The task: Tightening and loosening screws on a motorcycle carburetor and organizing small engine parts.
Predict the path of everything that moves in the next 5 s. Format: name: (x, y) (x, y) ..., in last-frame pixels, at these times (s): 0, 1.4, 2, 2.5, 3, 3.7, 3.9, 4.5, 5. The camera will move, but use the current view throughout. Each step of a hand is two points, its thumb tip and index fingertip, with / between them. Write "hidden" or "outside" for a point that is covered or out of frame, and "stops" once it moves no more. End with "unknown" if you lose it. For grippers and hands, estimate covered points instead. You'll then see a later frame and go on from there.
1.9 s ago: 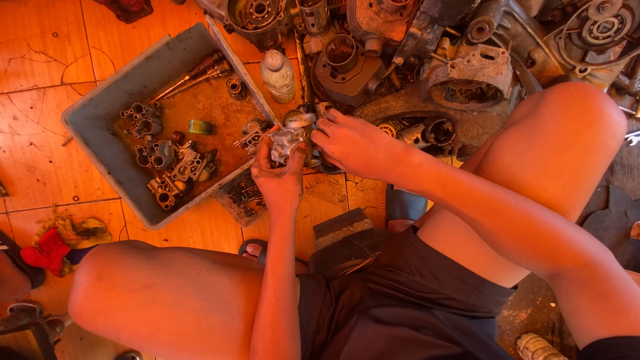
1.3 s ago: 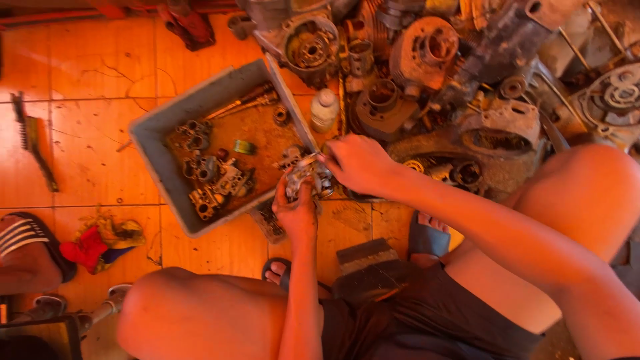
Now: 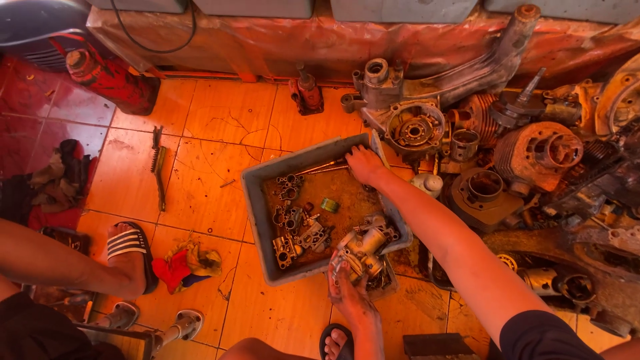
silver motorcycle carburetor: (364, 251) (351, 240) (375, 233) (378, 224) (380, 228) (387, 240) stops
long dark-handled screwdriver: (338, 162) (354, 141) (590, 344) (571, 339) (568, 332) (550, 332) (563, 345) (541, 313) (541, 326)
left hand: (340, 268)/(331, 264) (336, 257)/(322, 248) (340, 248)/(347, 234) (362, 274)/(345, 230) (365, 238)/(352, 224) (383, 243)/(361, 233) (385, 246)/(362, 231) (381, 248)/(362, 234) (385, 249)/(366, 239)
right hand: (356, 165)/(349, 158) (362, 145)/(361, 133) outside outside (605, 357)/(637, 340) (596, 358)/(615, 330) outside/(617, 324) (575, 357)/(599, 281) (562, 351)/(631, 354)

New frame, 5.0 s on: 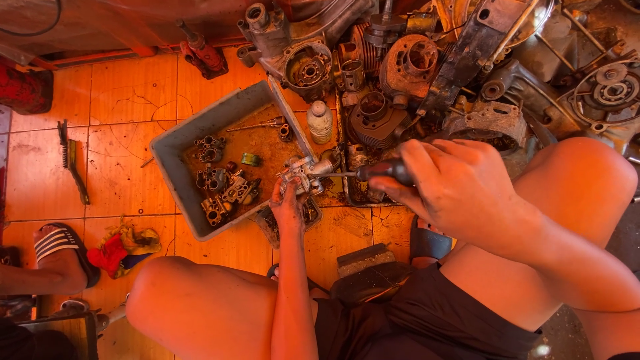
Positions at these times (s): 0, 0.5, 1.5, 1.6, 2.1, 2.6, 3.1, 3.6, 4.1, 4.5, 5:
long dark-handled screwdriver: (362, 173) (360, 173) (357, 175) (356, 175) (355, 178) (354, 181) (366, 179) (368, 179) (364, 178) (367, 182) (363, 190)
right hand: (372, 185)/(414, 170) (392, 190)/(385, 152) (417, 209)/(380, 180) (417, 211)/(380, 182) (414, 209)/(379, 184) (420, 217)/(376, 188) (399, 205)/(381, 160) (383, 195)/(426, 176) (391, 199)/(379, 166) (420, 214)/(394, 178) (447, 219)/(387, 202)

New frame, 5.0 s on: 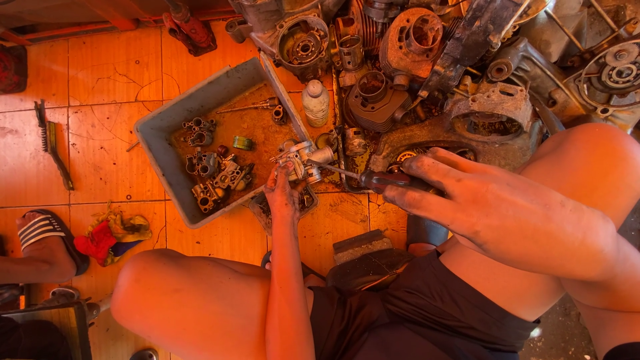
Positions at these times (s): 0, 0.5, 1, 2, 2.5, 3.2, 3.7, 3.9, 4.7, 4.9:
silver motorcycle carburetor: (301, 163) (304, 163) (303, 166) (271, 160) (268, 158) (270, 156) (271, 155) (271, 156) (252, 164) (251, 166)
long dark-handled screwdriver: (364, 178) (370, 175) (370, 177) (384, 159) (386, 157) (389, 155) (390, 156) (390, 157) (372, 192) (369, 201)
left hand: (288, 166)/(285, 163) (298, 165)/(284, 159) (297, 167)/(286, 162) (253, 173)/(251, 162) (269, 164)/(248, 153) (269, 162)/(249, 154) (267, 163)/(249, 156) (269, 161)/(249, 155) (251, 170)/(233, 166) (249, 172)/(231, 168)
right hand: (454, 209)/(391, 191) (454, 198)/(395, 176) (438, 210)/(388, 183) (422, 175)/(412, 156) (436, 171)/(414, 153) (439, 170)/(417, 150) (438, 172)/(419, 152) (438, 171)/(418, 153) (411, 219)/(397, 198) (400, 231)/(391, 206)

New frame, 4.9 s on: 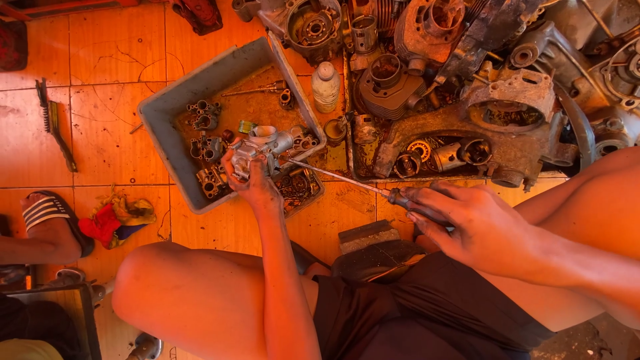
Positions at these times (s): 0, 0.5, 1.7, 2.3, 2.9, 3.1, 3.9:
silver motorcycle carburetor: (258, 152) (254, 150) (274, 147) (286, 147) (285, 151) (284, 152) (275, 148)
long dark-handled screwdriver: (382, 192) (377, 190) (399, 106) (395, 96) (392, 98) (390, 100) (375, 121)
left hand: (255, 159)/(237, 154) (261, 148)/(227, 145) (242, 142)/(253, 139) (261, 143)/(274, 134) (260, 145)/(283, 138) (263, 150)/(275, 143) (245, 149)/(249, 142)
right hand: (414, 224)/(405, 198) (402, 211)/(405, 200) (441, 140)/(426, 119) (431, 124)/(420, 107) (428, 124)/(416, 106) (424, 127)/(414, 110) (407, 140)/(393, 121)

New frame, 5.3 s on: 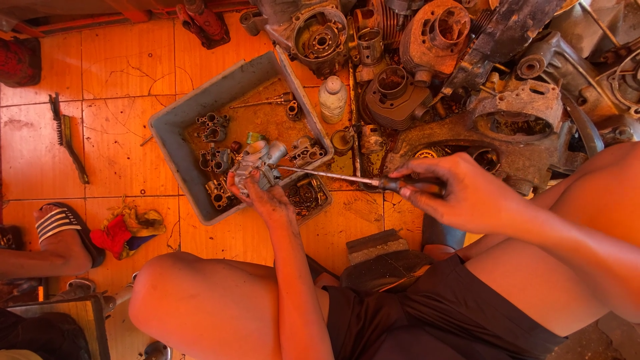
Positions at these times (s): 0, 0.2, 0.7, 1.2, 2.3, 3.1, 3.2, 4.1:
long dark-handled screwdriver: (373, 182) (363, 190) (376, 193) (373, 188) (376, 176) (373, 187) stops
left hand: (251, 174)/(240, 172) (254, 174)/(237, 172) (255, 173)/(227, 175) (244, 179)/(228, 180) (249, 175)/(241, 174) (244, 177)/(254, 176) stops
right hand: (405, 192)/(395, 186) (391, 200)/(381, 195) (406, 210)/(396, 203) (404, 196)/(393, 193) (421, 194)/(414, 157) (414, 202)/(409, 165) (413, 205)/(414, 166) (413, 212)/(412, 169)

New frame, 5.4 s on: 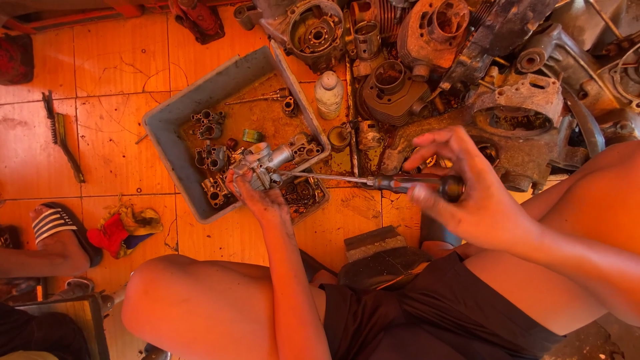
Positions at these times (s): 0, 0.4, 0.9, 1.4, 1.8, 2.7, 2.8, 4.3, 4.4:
long dark-handled screwdriver: (370, 181) (375, 180) (384, 198) (377, 166) (371, 174) (362, 187) (362, 186) (268, 53) (254, 59)
left hand: (240, 175)/(249, 178) (242, 174)/(251, 179) (260, 172)/(238, 169) (233, 182)/(243, 174) (238, 176)/(248, 173) (237, 173)/(229, 175) (236, 173)/(233, 173) (249, 187)/(243, 185) (255, 185)/(250, 183)
right hand: (412, 189)/(415, 149) (410, 189)/(409, 173) (404, 196)/(404, 187) (411, 172)/(412, 174) (405, 177)/(412, 188) (399, 209)/(393, 178) (393, 218)/(400, 170) (272, 29)/(299, 15) (258, 25)/(285, 8)

